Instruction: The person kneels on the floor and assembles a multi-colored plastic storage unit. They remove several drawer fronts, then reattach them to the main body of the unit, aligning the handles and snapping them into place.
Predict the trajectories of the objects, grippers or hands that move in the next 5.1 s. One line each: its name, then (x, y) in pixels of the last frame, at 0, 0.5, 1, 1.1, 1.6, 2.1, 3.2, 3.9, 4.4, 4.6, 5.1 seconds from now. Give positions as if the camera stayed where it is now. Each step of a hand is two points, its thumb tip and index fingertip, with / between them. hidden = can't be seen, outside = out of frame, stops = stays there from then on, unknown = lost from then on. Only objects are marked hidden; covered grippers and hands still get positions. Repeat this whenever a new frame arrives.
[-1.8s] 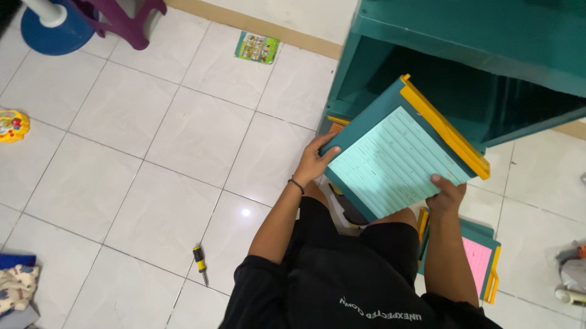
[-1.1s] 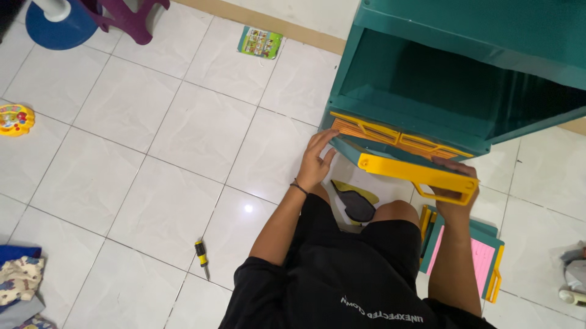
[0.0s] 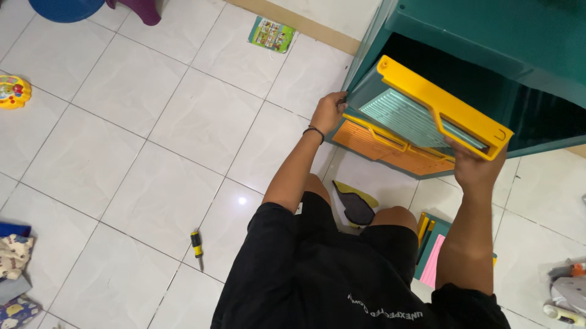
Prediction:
mint door panel with yellow handle: (418, 117) (414, 108) (416, 106) (417, 107) (416, 105) (413, 106) (416, 104) (414, 104) (418, 103) (411, 106) (405, 101)
left hand: (344, 104)/(346, 93) (343, 104)/(345, 90) (397, 47)/(388, 12) (397, 45)/(390, 9) (393, 45)/(384, 11) (392, 44)/(381, 13) (395, 39)/(382, 9) (394, 41)/(387, 13) (397, 55)/outside (388, 62)/outside (387, 50)/(400, 4)
right hand: (446, 136)/(467, 130) (443, 134)/(467, 124) (446, 131)/(469, 117) (455, 134)/(487, 116) (432, 55)/(434, 13) (427, 48)/(431, 19) (435, 46)/(439, 19) (437, 46)/(445, 24) (418, 68)/(445, 15) (386, 56)/(424, 4) (390, 44)/(415, 6)

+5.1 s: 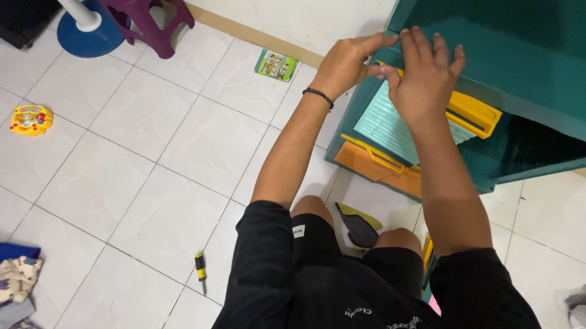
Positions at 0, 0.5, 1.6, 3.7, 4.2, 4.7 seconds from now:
left hand: (385, 75)/(394, 35) (386, 72)/(396, 33) (445, 73)/(452, 57) outside outside outside/(571, 72)
right hand: (387, 70)/(407, 37) (389, 72)/(411, 35) (479, 95)/(483, 80) unknown

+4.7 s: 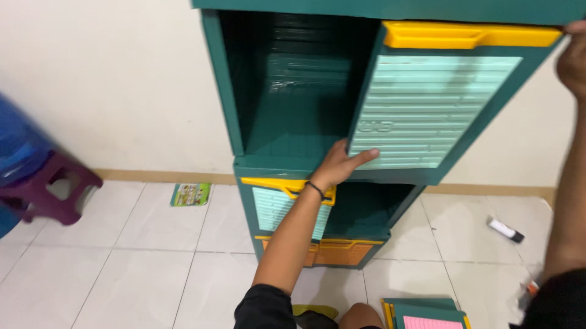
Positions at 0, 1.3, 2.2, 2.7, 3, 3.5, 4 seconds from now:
mint door panel with yellow handle: (435, 108) (441, 136) (408, 274) (377, 244) (380, 235) (381, 225) (378, 217)
left hand: (376, 155)/(371, 144) (393, 184)/(390, 170) (350, 284)/(355, 273) (354, 287)/(351, 274) (358, 275)/(355, 265) (358, 262)/(355, 252) (350, 251)/(346, 241)
right hand: (567, 33)/(563, 22) outside/(582, 81) (435, 251)/(433, 235) (413, 232)/(411, 222) (416, 219)/(414, 210) (418, 209)/(416, 200) (406, 231)/(412, 212)

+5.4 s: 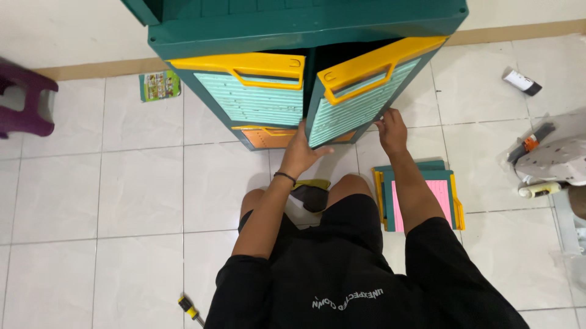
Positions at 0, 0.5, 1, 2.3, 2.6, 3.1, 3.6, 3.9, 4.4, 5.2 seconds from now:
mint door panel with yellow handle: (362, 97) (361, 89) (355, 96) (316, 98) (315, 98) (314, 98) (306, 105) (299, 108) (292, 111) (386, 110)
left hand: (332, 147)/(310, 120) (326, 132)/(315, 125) (347, 130)/(348, 124) (331, 121)/(334, 118) (331, 121)/(333, 118) (330, 123)/(332, 121) (328, 127)/(329, 123) (322, 130)/(327, 129) (315, 134)/(314, 132) (408, 105)/(409, 89)
right hand: (375, 120)/(380, 109) (378, 119)/(385, 114) (376, 123)/(383, 109) (379, 116)/(381, 105) (370, 121)/(381, 104) (368, 121)/(374, 111) (367, 126)/(380, 120) (365, 132)/(379, 127) (365, 140)/(377, 136) (458, 86)/(461, 81)

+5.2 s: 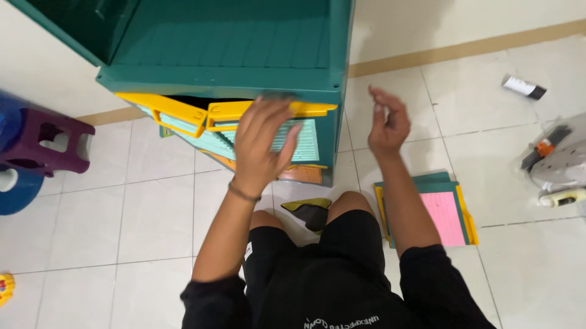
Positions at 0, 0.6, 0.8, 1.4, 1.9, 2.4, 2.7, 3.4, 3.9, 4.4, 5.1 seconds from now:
mint door panel with yellow handle: (273, 135) (277, 131) (278, 133) (277, 128) (287, 118) (296, 126) (295, 141) (297, 142) (297, 144) (295, 148) (295, 141)
left hand: (296, 129)/(288, 116) (330, 84)/(329, 64) (328, 120)/(330, 69) (332, 113)/(332, 73) (270, 101)/(245, 84) (255, 125)/(242, 118) (270, 154)/(258, 154) (268, 164)/(260, 144) (271, 161)/(261, 145) (267, 165)/(259, 146) (266, 157)/(258, 138)
right hand: (377, 105)/(377, 100) (346, 102)/(348, 88) (326, 119)/(354, 84) (334, 118)/(351, 85) (333, 128)/(353, 121) (348, 111)/(369, 97) (353, 105)/(369, 83) (364, 73)/(341, 77) (357, 81)/(339, 80) (388, 63)/(390, 58) (365, 75)/(354, 73)

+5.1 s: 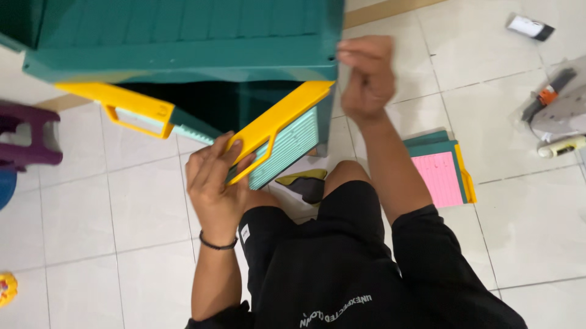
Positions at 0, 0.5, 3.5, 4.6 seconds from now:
mint door panel with yellow handle: (282, 139) (287, 132) (262, 109) (261, 141)
left hand: (250, 160)/(240, 142) (258, 154)/(247, 136) (303, 86)/(300, 56) (328, 99)/(308, 85)
right hand: (361, 56)/(349, 56) (368, 58)/(349, 55) (375, 28)/(374, 20) (337, 83)/(345, 53)

